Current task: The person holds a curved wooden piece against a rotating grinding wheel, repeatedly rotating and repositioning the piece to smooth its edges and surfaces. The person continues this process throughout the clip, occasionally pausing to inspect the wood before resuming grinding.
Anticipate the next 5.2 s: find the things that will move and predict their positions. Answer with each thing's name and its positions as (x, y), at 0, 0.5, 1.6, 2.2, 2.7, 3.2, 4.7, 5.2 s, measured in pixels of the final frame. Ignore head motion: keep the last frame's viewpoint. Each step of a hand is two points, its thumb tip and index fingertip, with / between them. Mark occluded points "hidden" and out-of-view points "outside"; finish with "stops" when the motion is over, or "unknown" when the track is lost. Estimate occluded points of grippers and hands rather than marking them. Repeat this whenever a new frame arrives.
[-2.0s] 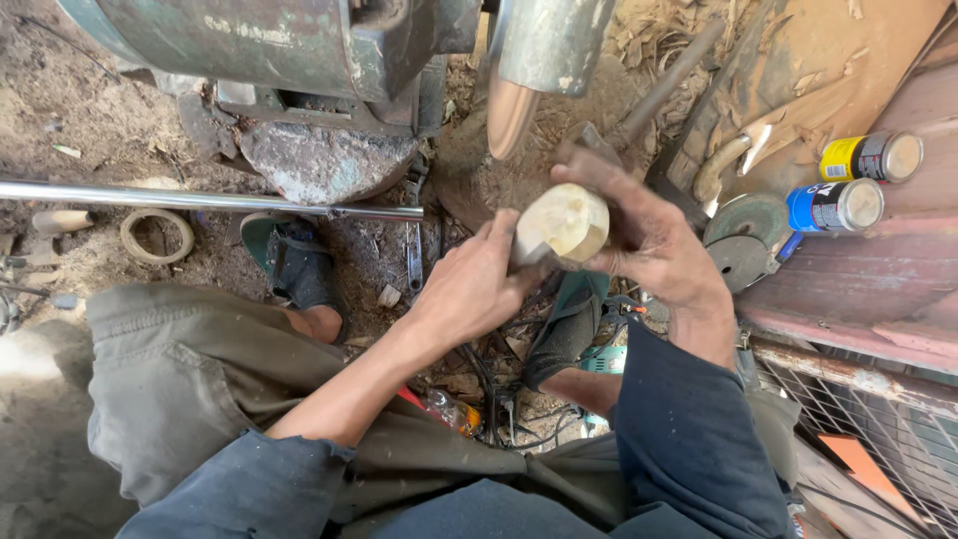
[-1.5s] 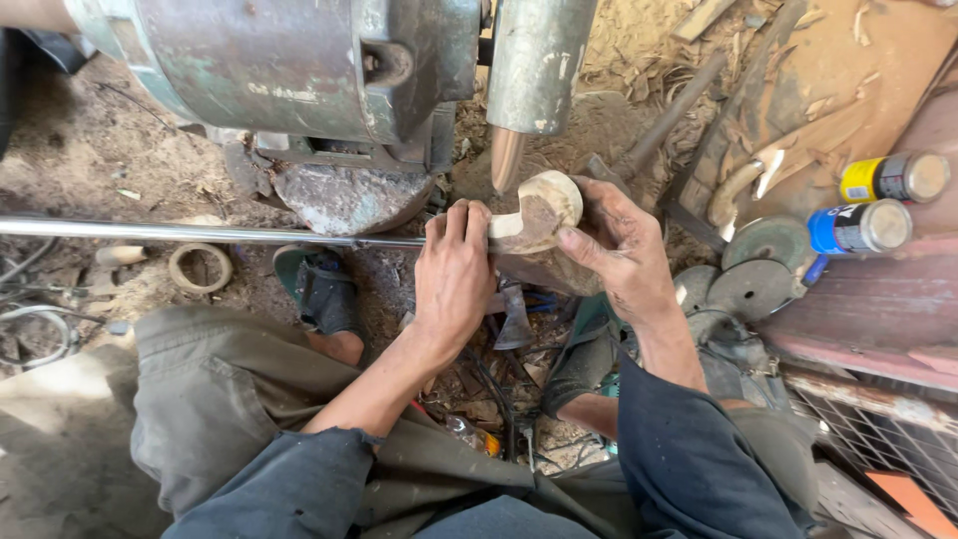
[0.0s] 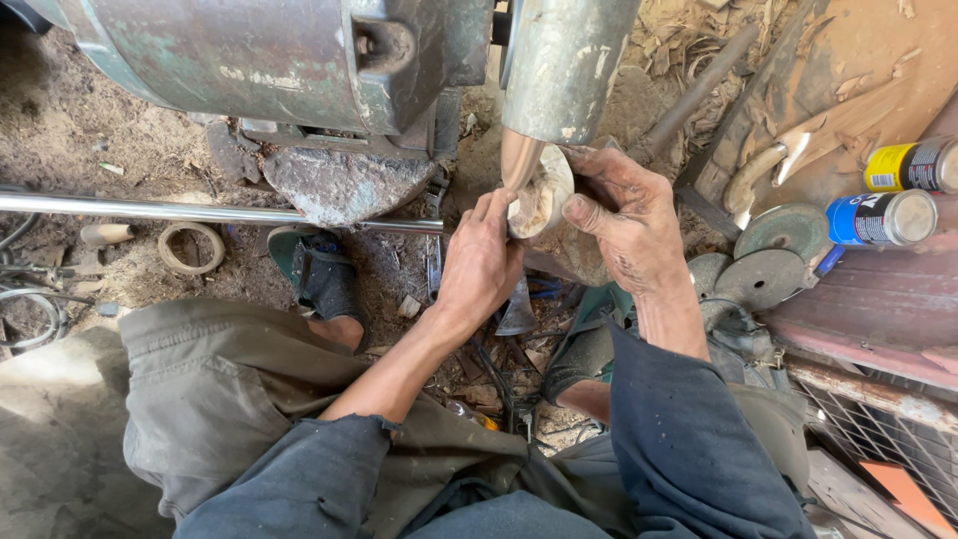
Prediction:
pale curved wooden handle: (539, 196) (535, 189) (543, 208) (546, 220) (549, 217) (558, 230) (530, 205) (529, 212)
left hand: (514, 244)/(510, 191) (481, 209)/(481, 163) (568, 264)/(551, 218) (582, 277)/(572, 254) (582, 255)/(570, 276) (559, 317)/(530, 260) (545, 251)/(522, 218) (548, 290)/(505, 229)
right hand: (567, 206)/(569, 161) (570, 213)/(575, 165) (565, 192)/(559, 148) (557, 169)/(553, 133) (565, 150)/(553, 134) (592, 226)/(585, 148) (543, 165)/(551, 105) (546, 177)/(552, 110)

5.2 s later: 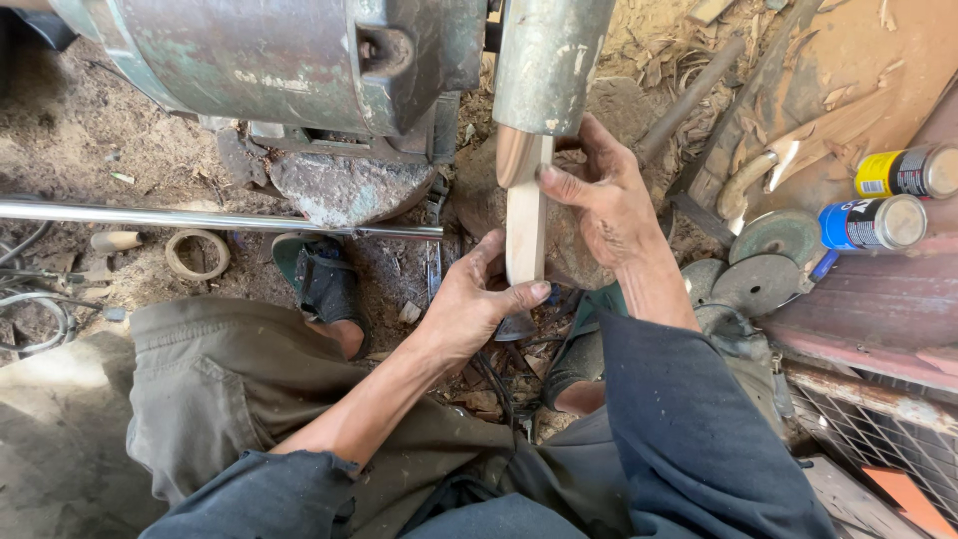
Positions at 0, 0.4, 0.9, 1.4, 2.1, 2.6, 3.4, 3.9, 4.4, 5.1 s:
pale curved wooden handle: (527, 213) (532, 200) (528, 191) (544, 214) (529, 203) (539, 179) (535, 169) (534, 179) (525, 198) (587, 238)
left hand: (546, 289)/(504, 230) (541, 257)/(544, 231) (536, 243)/(541, 224) (538, 309)/(520, 258) (545, 260)/(551, 236) (546, 216)/(558, 196) (551, 183)/(566, 176) (538, 217)/(551, 206) (518, 249)/(542, 244) (526, 302)/(517, 250)
right hand: (542, 178)/(548, 113) (554, 147)/(557, 86) (557, 140)/(563, 84) (579, 198)/(572, 135) (547, 172)/(532, 157) (559, 136)/(550, 132) (580, 103)/(575, 113) (553, 139)/(539, 120) (531, 191)/(521, 170) (652, 227)/(640, 177)

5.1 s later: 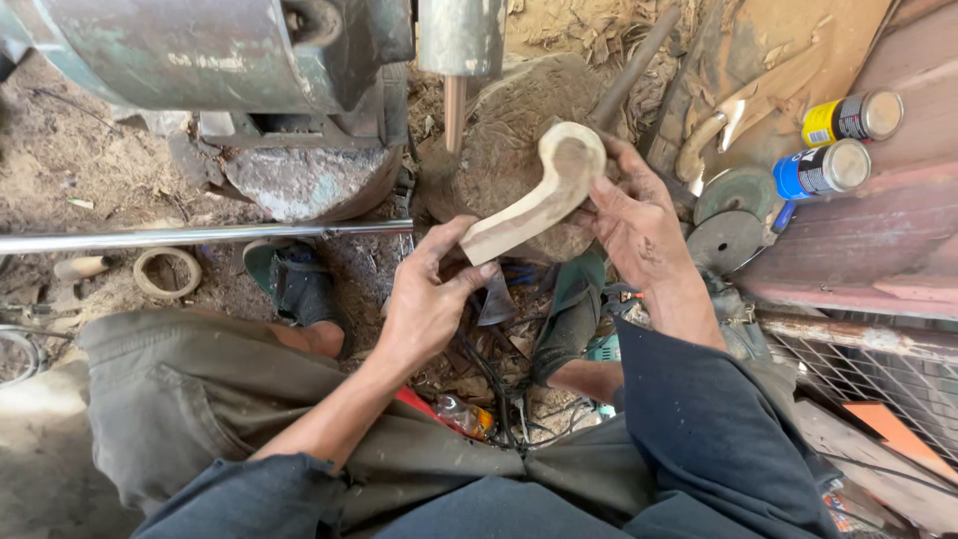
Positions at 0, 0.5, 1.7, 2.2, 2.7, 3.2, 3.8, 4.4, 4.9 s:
pale curved wooden handle: (542, 202) (492, 254) (491, 198) (495, 181) (521, 183) (510, 170) (492, 160) (488, 171) (481, 175)
left hand: (491, 271)/(478, 222) (472, 249)/(474, 229) (526, 240)/(528, 222) (521, 201)/(525, 194) (519, 234)/(505, 207) (484, 225)/(480, 203) (451, 182)/(469, 174) (452, 177)/(474, 173) (444, 186)/(466, 180)
right hand: (599, 182)/(586, 139) (529, 279)/(526, 258) (495, 156)/(492, 141) (495, 116)/(491, 87) (542, 149)/(541, 115) (531, 159)/(530, 119) (534, 129)/(514, 97) (517, 130)/(513, 86) (505, 143)/(514, 87)

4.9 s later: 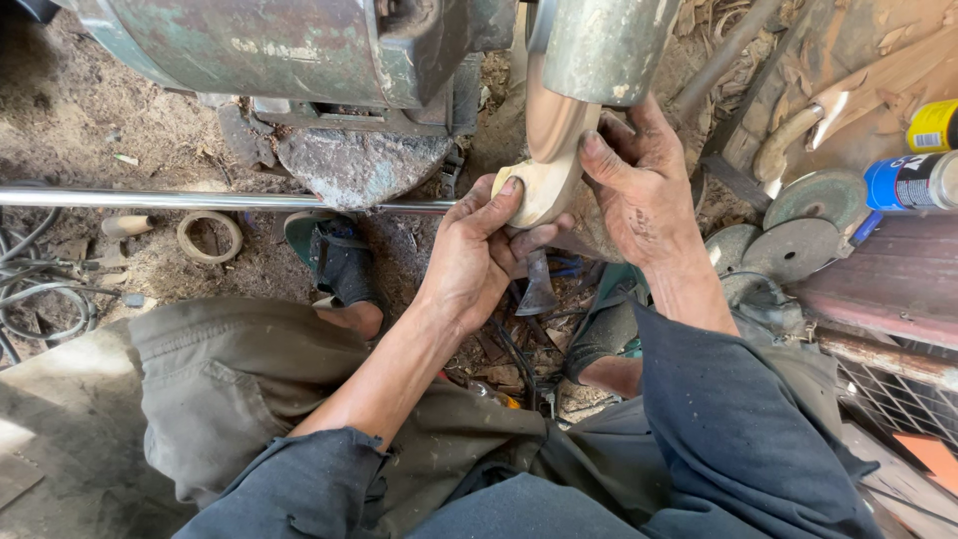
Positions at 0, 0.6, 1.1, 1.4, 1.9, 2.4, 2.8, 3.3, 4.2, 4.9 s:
pale curved wooden handle: (552, 172) (542, 186) (532, 203) (536, 225) (601, 183) (586, 129) (562, 145) (552, 151) (539, 185) (578, 219)
left hand: (510, 181)/(532, 174) (494, 203)/(519, 201) (481, 234)/(504, 229) (489, 264)/(505, 253) (535, 241)/(536, 211) (543, 202)/(532, 192) (537, 190)/(532, 185) (525, 193)/(525, 187) (497, 239)/(501, 239) (537, 239)/(536, 219)
right hand: (589, 140)/(603, 71) (565, 170)/(577, 128) (551, 204)/(559, 162) (553, 246)/(557, 191) (614, 210)/(628, 138) (598, 148)/(600, 95) (588, 136)/(592, 88) (574, 147)/(576, 98) (548, 206)/(541, 167) (593, 236)/(615, 142)

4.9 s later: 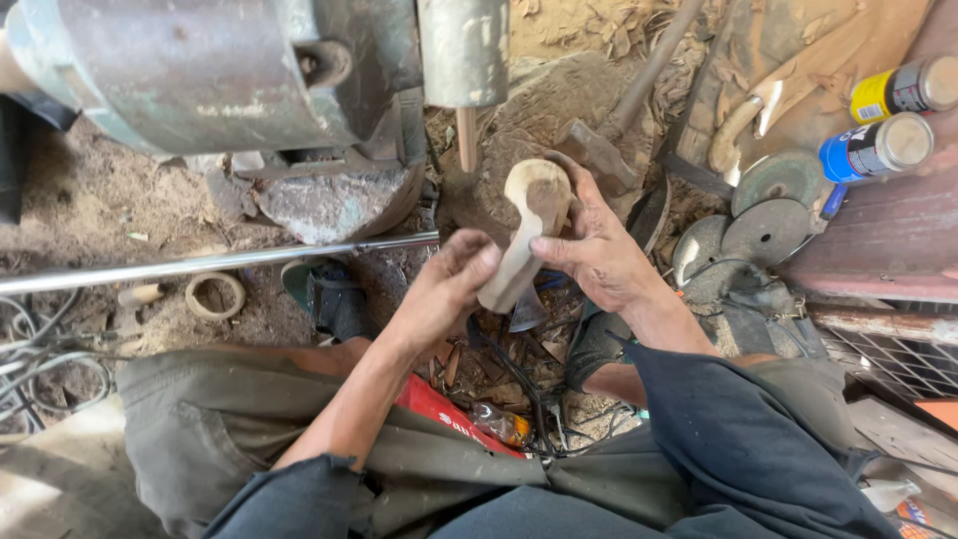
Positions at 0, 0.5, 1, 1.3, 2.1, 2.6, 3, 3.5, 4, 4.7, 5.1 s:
pale curved wooden handle: (527, 232) (492, 190) (467, 193) (466, 200) (453, 314) (353, 313) (437, 303) stops
flat brown curved wooden blank: hidden hidden hidden hidden hidden hidden hidden hidden hidden (383, 239) (343, 194)
left hand: (497, 256)/(498, 239) (456, 222)/(437, 202) (436, 221)/(416, 199) (430, 221)/(411, 201) (458, 333)/(447, 306) (373, 336)/(367, 318) (333, 378)/(330, 359) (343, 390)/(329, 367) (303, 378)/(293, 362) (301, 150)/(303, 141) (374, 213)/(335, 189)
right hand: (540, 245)/(549, 161) (543, 186)/(554, 125) (520, 182)/(533, 120) (515, 195)/(527, 137) (545, 321)/(544, 289) (466, 291)/(462, 263) (413, 299)/(410, 275) (289, 491)/(280, 450) outside/(176, 497) (753, 465)/(738, 426) (714, 444)/(719, 406)

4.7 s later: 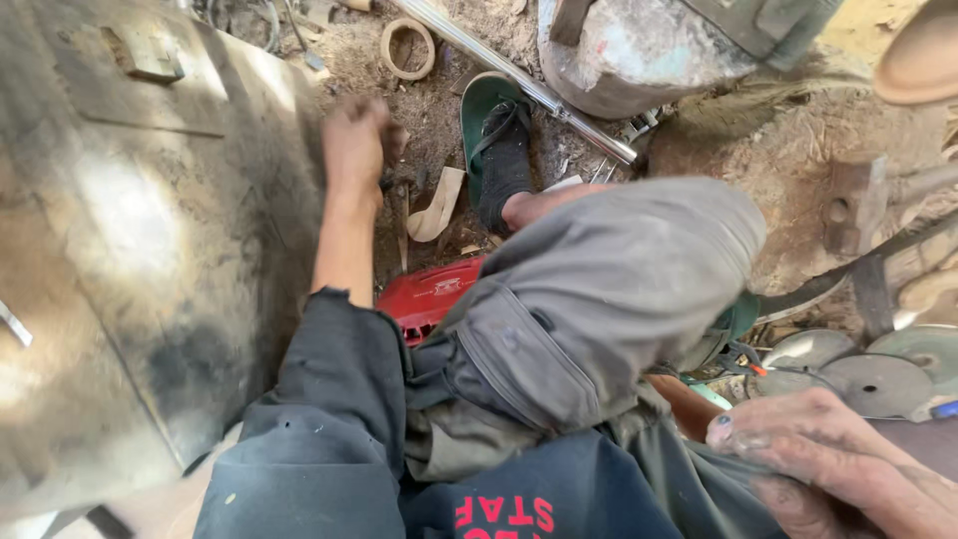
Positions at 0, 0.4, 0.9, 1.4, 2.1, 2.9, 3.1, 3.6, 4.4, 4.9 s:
flat brown curved wooden blank: (437, 207) (407, 157) (607, 216) (663, 152) (630, 128) (642, 134) (639, 133) (642, 132) (637, 132) (633, 132)
left hand: (381, 108)/(384, 101) (431, 182)/(399, 152) (513, 183)/(599, 201) (668, 237)/(663, 241) (647, 153)/(648, 174) (656, 153)/(656, 175) (653, 152)/(650, 171) (652, 147)/(647, 170) (647, 153)/(643, 167) (645, 166)/(646, 181)
right hand: (759, 463)/(752, 425) (728, 431)/(741, 396) (775, 321)/(747, 239) (702, 126)/(672, 106) (658, 69)/(648, 41) (666, 63)/(657, 35) (667, 67)/(661, 39) (677, 57)/(671, 32) (671, 64)/(669, 36) (654, 73)/(652, 46)

